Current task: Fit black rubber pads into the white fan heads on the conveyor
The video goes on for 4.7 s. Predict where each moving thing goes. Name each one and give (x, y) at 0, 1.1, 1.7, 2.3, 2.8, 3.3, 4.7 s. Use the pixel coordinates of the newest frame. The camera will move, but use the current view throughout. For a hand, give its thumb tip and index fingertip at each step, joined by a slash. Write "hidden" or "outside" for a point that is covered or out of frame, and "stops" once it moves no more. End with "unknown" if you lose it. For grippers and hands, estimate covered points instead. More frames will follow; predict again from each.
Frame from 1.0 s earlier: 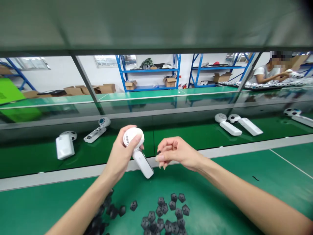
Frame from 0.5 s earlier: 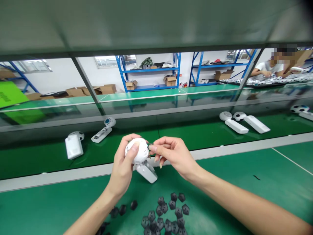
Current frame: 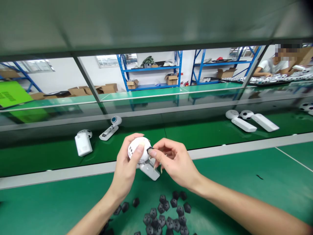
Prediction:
white handheld fan: (143, 157) (140, 159) (137, 159) (133, 162) (147, 149) (198, 128) (198, 128)
white handheld fan: (111, 129) (111, 129) (111, 129) (111, 129) (111, 129) hidden (137, 154)
black pentagonal rubber pad: (150, 151) (150, 159) (148, 159) (148, 142) (148, 133) hidden hidden
left hand: (141, 144)/(141, 139) (160, 162)/(150, 144) (159, 160)/(149, 145) (156, 161)/(149, 148) (150, 135)/(142, 125) unknown
right hand: (147, 153)/(151, 157) (158, 160)/(158, 177) (156, 160)/(151, 177) (148, 175)/(143, 134) (149, 171)/(147, 148) (159, 162)/(156, 163) (150, 140)/(154, 143)

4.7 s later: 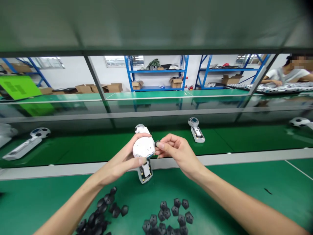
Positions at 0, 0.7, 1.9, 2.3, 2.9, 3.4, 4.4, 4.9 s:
white handheld fan: (144, 157) (144, 159) (181, 129) (203, 143) stops
black pentagonal rubber pad: (157, 144) (148, 156) (177, 116) hidden hidden hidden hidden hidden
left hand: (146, 157)/(149, 137) (155, 158)/(143, 144) (121, 134)/(115, 128) (95, 145)/(90, 144) (106, 200)/(107, 201) (106, 213)/(108, 200) (112, 216)/(109, 210) (115, 193)/(109, 195)
right hand: (156, 143)/(159, 146) (144, 160)/(152, 160) (179, 136)/(179, 132) unknown

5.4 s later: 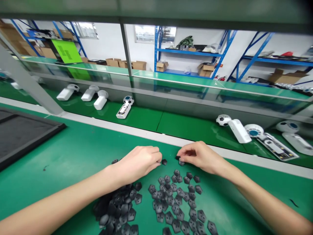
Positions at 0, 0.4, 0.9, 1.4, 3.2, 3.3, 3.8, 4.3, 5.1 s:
white handheld fan: (101, 100) (101, 100) (101, 100) (101, 100) (138, 91) (147, 93) (186, 132) (179, 142) (171, 142)
black pentagonal rubber pad: hidden hidden (165, 161) (170, 149) (189, 124) (191, 123) (189, 142) (186, 138) (190, 141)
left hand: (158, 163)/(155, 165) (159, 176)/(155, 176) (140, 152)/(139, 156) (132, 108)/(130, 108) (134, 81)/(136, 83) (137, 78)/(140, 81) (176, 105)/(180, 119) (177, 120)/(183, 128) (189, 130)/(184, 133)
right hand: (180, 158)/(176, 159) (177, 163)/(171, 165) (165, 164)/(164, 164) (171, 150)/(169, 154) (193, 121)/(187, 126) (194, 119)/(188, 124) (196, 145)/(193, 148) (185, 135)/(189, 145) (183, 146)/(199, 146)

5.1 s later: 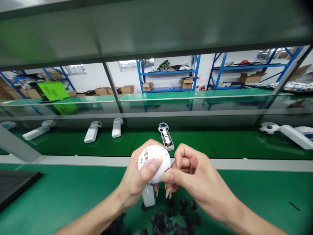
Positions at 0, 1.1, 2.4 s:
white handheld fan: (152, 172) (225, 140) (225, 140)
white handheld fan: (117, 127) (131, 124) (145, 152)
left hand: (163, 158)/(166, 158) (136, 115)/(135, 119) (152, 134)/(150, 134)
right hand: (156, 180)/(179, 171) (175, 187)/(172, 188) (178, 198)/(174, 202)

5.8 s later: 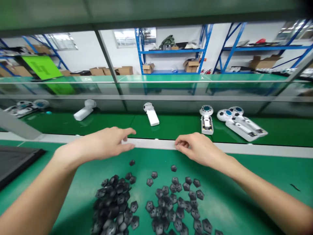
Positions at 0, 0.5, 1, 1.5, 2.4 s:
left hand: (136, 144)/(135, 135) (132, 140)/(135, 128) (126, 147)/(129, 149) (130, 152)/(137, 154) (121, 157)/(101, 168)
right hand: (178, 147)/(175, 150) (150, 182)/(144, 189) (136, 189)/(132, 191) (154, 182)/(153, 188) (155, 176)/(161, 186)

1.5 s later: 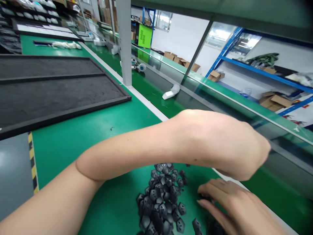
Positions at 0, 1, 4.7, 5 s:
left hand: (232, 162)/(228, 167) (222, 160)/(223, 162) (224, 151)/(227, 133) unknown
right hand: (201, 195)/(195, 197) (210, 193)/(209, 207) (184, 187)/(174, 166) (153, 205)/(149, 156)

